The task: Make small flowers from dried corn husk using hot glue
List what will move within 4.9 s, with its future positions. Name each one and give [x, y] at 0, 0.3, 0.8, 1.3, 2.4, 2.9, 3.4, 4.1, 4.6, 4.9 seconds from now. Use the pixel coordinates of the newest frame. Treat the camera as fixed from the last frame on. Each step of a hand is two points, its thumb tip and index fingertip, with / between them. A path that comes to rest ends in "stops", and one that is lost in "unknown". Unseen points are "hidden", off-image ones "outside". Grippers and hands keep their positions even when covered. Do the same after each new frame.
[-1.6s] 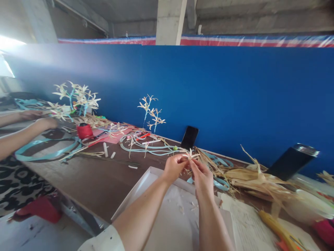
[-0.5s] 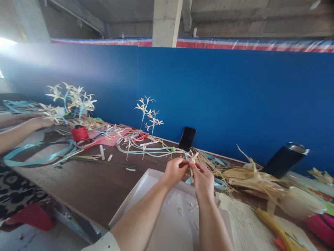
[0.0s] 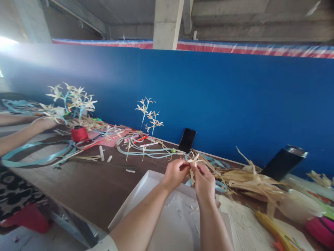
small corn husk flower: [194, 160] [195, 161] [194, 161] [190, 156] [189, 154] [187, 155] [191, 161] [190, 163] [187, 162] [186, 162]
left hand: [189, 166]/[191, 167] [191, 165]/[192, 167] [189, 165]/[192, 167] [186, 162]/[189, 162] [188, 161]/[187, 159] [188, 160]/[188, 160] [188, 163]/[190, 164] [186, 164]/[189, 165] [184, 165]/[186, 166] [184, 165]/[185, 166]
right hand: [193, 163]/[192, 164] [194, 165]/[192, 165] [193, 164]/[191, 163] [189, 163]/[189, 160] [187, 164]/[186, 164] [186, 165]/[185, 164] [187, 165]/[187, 164] [206, 164]/[207, 162] [262, 209]/[259, 206] outside

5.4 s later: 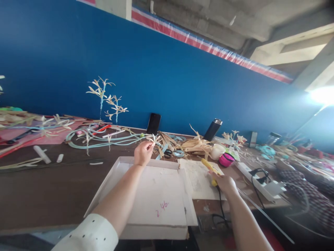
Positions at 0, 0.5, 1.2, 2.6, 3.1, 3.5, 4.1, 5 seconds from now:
small corn husk flower: [154, 141] [154, 141] [158, 141] [165, 144] [163, 141] [161, 141] [163, 141] [164, 142]
yellow hot glue gun: [213, 172] [225, 161] [211, 161] [184, 153] [186, 152] [186, 152] [184, 152] [182, 152]
left hand: [153, 144]/[154, 146] [153, 144]/[154, 145] [157, 145]/[158, 146] [163, 146]/[165, 147] [164, 145]/[165, 146] [163, 143]/[164, 146] [166, 145]/[166, 146] [166, 146]/[167, 148]
right hand: [210, 171]/[217, 181] [223, 163]/[222, 164] [215, 163]/[206, 162] [183, 159]/[188, 174] [184, 158]/[189, 174] [184, 157]/[188, 173] [182, 157]/[185, 171] [181, 158]/[185, 174]

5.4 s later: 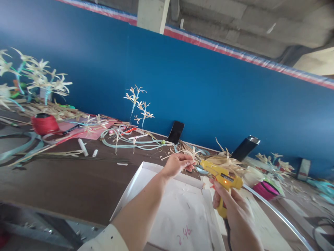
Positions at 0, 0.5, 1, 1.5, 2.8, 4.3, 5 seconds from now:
yellow hot glue gun: [224, 177] [225, 178] [227, 179] [227, 180] [227, 181] [234, 192] [215, 183]
right hand: [215, 180]/[219, 202] [215, 181]/[219, 201] [217, 183]/[219, 199] [218, 183]/[219, 197] [218, 184]/[217, 193] [222, 195]/[222, 212] [206, 185]/[208, 201]

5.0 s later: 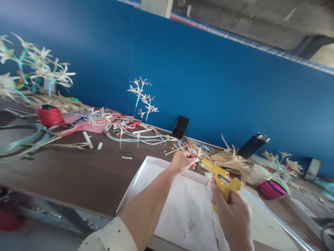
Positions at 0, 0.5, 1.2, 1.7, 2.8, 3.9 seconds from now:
right hand: [214, 182]/[215, 198] [213, 181]/[215, 197] [218, 184]/[220, 197] [216, 183]/[210, 182] [212, 180]/[209, 190] [210, 179]/[212, 196]

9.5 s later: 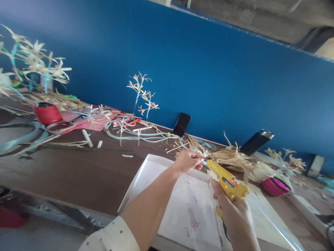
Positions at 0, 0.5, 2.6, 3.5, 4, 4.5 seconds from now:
small corn husk flower: [205, 156] [205, 156] [203, 158] [196, 150] stops
yellow hot glue gun: [228, 182] [228, 182] [262, 203] [267, 199] stops
left hand: [203, 160]/[204, 162] [205, 161]/[204, 163] [202, 161]/[203, 163] [196, 154]/[196, 158] [196, 154]/[196, 160] [197, 154]/[198, 155]
right hand: [213, 180]/[216, 194] [214, 180]/[216, 195] [248, 178]/[247, 180] [198, 154]/[195, 154] stops

